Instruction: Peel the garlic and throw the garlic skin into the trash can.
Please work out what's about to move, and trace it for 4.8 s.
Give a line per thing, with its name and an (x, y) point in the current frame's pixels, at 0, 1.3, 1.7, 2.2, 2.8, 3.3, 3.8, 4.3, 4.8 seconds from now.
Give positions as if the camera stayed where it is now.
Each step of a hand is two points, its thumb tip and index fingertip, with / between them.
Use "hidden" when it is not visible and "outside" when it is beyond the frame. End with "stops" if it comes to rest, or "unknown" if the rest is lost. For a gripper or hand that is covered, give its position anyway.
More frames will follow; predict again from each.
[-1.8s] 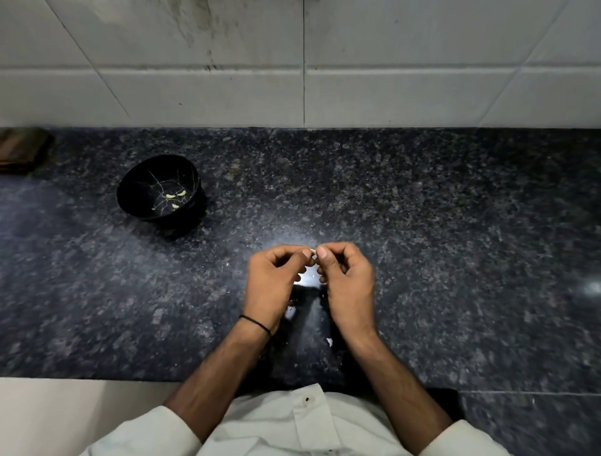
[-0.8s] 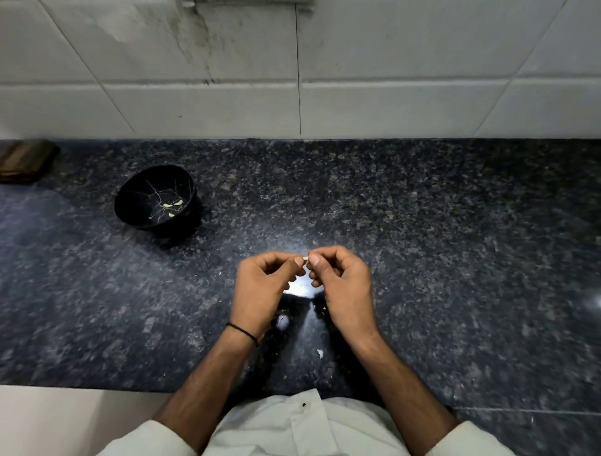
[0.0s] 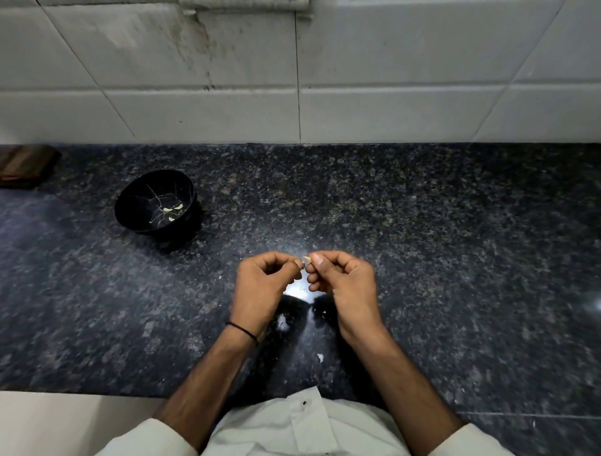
garlic clove: (307, 260) (308, 264) (310, 265) (309, 259) (311, 257) (306, 253) (300, 268) (294, 272) (288, 277)
papery garlic skin: hidden hidden hidden hidden hidden (308, 247) (303, 267) (298, 283) (295, 296)
left hand: (297, 261)/(301, 267) (304, 267)/(307, 260) (305, 269)/(308, 261) (306, 263)/(311, 257) (309, 260)/(311, 255) (303, 256)/(303, 253) (298, 271)/(298, 267) (286, 278)/(290, 274) (279, 276)/(286, 271)
right hand: (315, 258)/(309, 258) (309, 269)/(312, 266) (312, 268)/(314, 269) (314, 262)/(314, 260) (316, 260)/(316, 263) (322, 259)/(320, 262) (323, 276)/(317, 271) (327, 287)/(311, 284) (326, 292)/(316, 287)

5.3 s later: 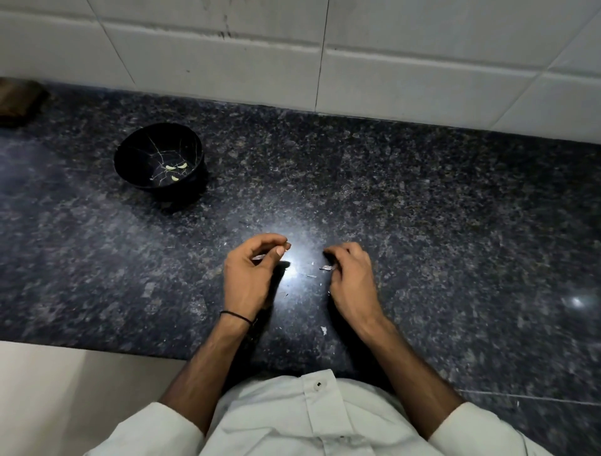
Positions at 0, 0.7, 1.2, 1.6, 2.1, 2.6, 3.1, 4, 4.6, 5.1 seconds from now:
garlic clove: (272, 255) (237, 262) stops
papery garlic skin: (327, 268) (327, 268) (327, 268) (327, 268) (314, 276) (304, 282) (298, 286) (287, 306) hidden hidden
small flake of garlic skin: (324, 330) (324, 331) (324, 332) (300, 303) hidden hidden hidden hidden hidden hidden
left hand: (279, 250)/(284, 243) (229, 273)/(233, 249) (263, 302)/(260, 285) (265, 301)/(260, 286) (266, 300)/(261, 285) (264, 302)/(259, 289) (254, 291)/(260, 290) (246, 296)/(250, 297) (246, 289)/(250, 296) (243, 287)/(252, 293)
right hand: (343, 268)/(328, 251) (317, 311)/(316, 278) (318, 335)/(320, 271) (299, 282)/(305, 258) (295, 312)/(288, 296) (306, 308)/(294, 299) (310, 284)/(303, 273) (305, 305)/(294, 287) (287, 318)/(279, 296) (259, 309)/(269, 304)

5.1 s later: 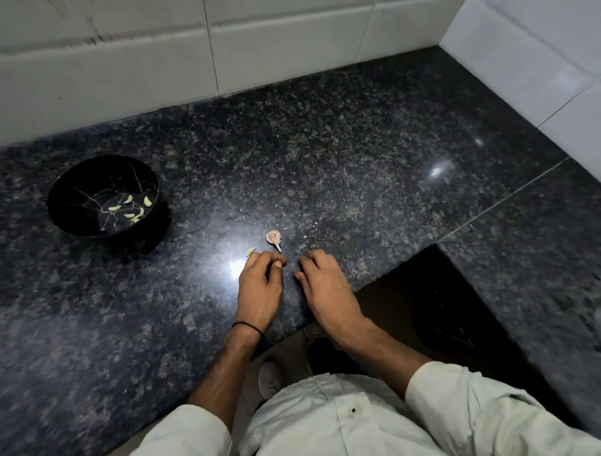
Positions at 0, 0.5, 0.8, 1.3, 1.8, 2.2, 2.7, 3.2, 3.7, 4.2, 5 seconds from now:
papery garlic skin: hidden hidden (325, 253) (398, 278) outside outside outside hidden hidden hidden hidden
left hand: (273, 264)/(283, 265) (274, 266)/(284, 266) (275, 267)/(285, 266) (350, 273)/(363, 274) outside outside outside outside outside outside (308, 256)/(320, 256)
right hand: (298, 271)/(300, 264) (312, 274)/(308, 270) (327, 254)/(321, 248) (397, 278)/(398, 268) outside outside outside outside outside outside (374, 261)/(381, 247)

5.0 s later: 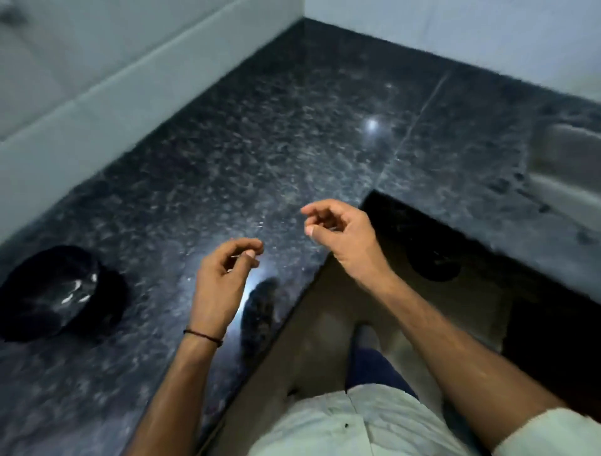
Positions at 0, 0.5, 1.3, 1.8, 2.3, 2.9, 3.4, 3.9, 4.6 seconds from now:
garlic bulb: (226, 254) (226, 254) (226, 254) (226, 254) (226, 254) (224, 234) (214, 215) (180, 205) (172, 209)
left hand: (250, 254)/(261, 249) (180, 301)/(178, 296) (181, 305)/(158, 291) (151, 331)/(111, 328) (145, 318)/(122, 312) (210, 261)/(205, 247) (212, 219)/(204, 212) (185, 207)/(168, 200) (161, 209)/(154, 200)
right hand: (307, 230)/(304, 215) (215, 251)/(208, 248) (171, 256)/(171, 259) (70, 263)/(57, 279) (207, 233)/(205, 230) (228, 236)/(219, 232) (222, 211)/(211, 203) (189, 198)/(180, 192) (173, 199)/(165, 199)

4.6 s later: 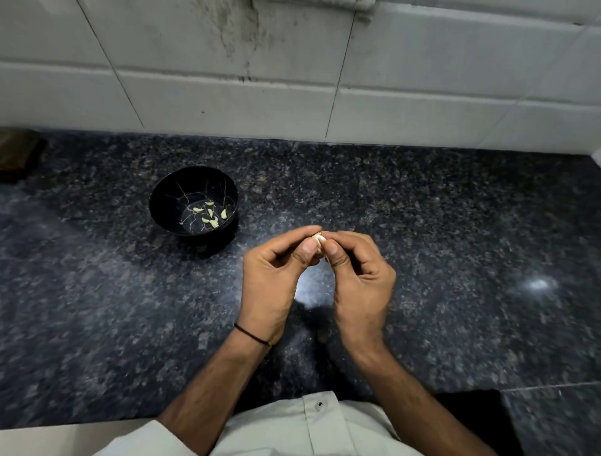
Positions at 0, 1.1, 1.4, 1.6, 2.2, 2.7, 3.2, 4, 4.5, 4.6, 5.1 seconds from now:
garlic bulb: (318, 243) (313, 275) (312, 281) stops
garlic clove: hidden (347, 278) (349, 284) (346, 291) (340, 294) (337, 291) (333, 293) (337, 301) stops
left hand: (313, 244)/(315, 229) (309, 273)/(311, 268) (313, 281)/(309, 265) (344, 300)/(340, 288) (339, 296)/(341, 288) (333, 295)/(339, 289) (324, 295)/(333, 288) (329, 299)/(333, 286) (326, 301)/(334, 292) stops
right hand: (328, 243)/(323, 238) (349, 283)/(342, 273) (354, 283)/(349, 279) (349, 291)/(347, 287) (347, 292)/(341, 293) (345, 289)/(339, 294) (346, 295)/(343, 301) (341, 297)/(338, 295) (342, 293)/(342, 299) (344, 293)/(342, 300) (344, 298)/(344, 299)

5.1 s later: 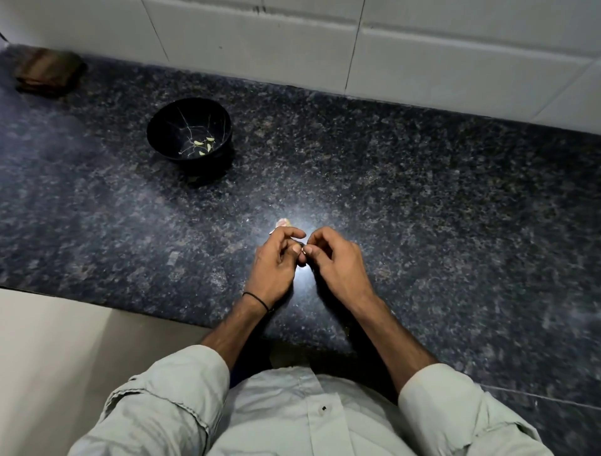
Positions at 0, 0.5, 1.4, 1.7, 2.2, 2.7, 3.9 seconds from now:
garlic clove: (302, 249) (303, 249) (308, 245) (312, 243) (312, 242) (310, 246) (306, 245)
left hand: (294, 246)/(304, 238) (295, 247)/(304, 239) (305, 248)/(304, 243) (295, 248)/(305, 242) (309, 249)/(310, 243) (302, 243)/(308, 247) (298, 244)/(304, 246)
right hand: (311, 247)/(309, 248) (311, 250)/(312, 249) (317, 245)/(314, 239) (322, 243)/(318, 237) (320, 243)/(316, 237) (318, 245)/(312, 246) (319, 247)/(323, 252)

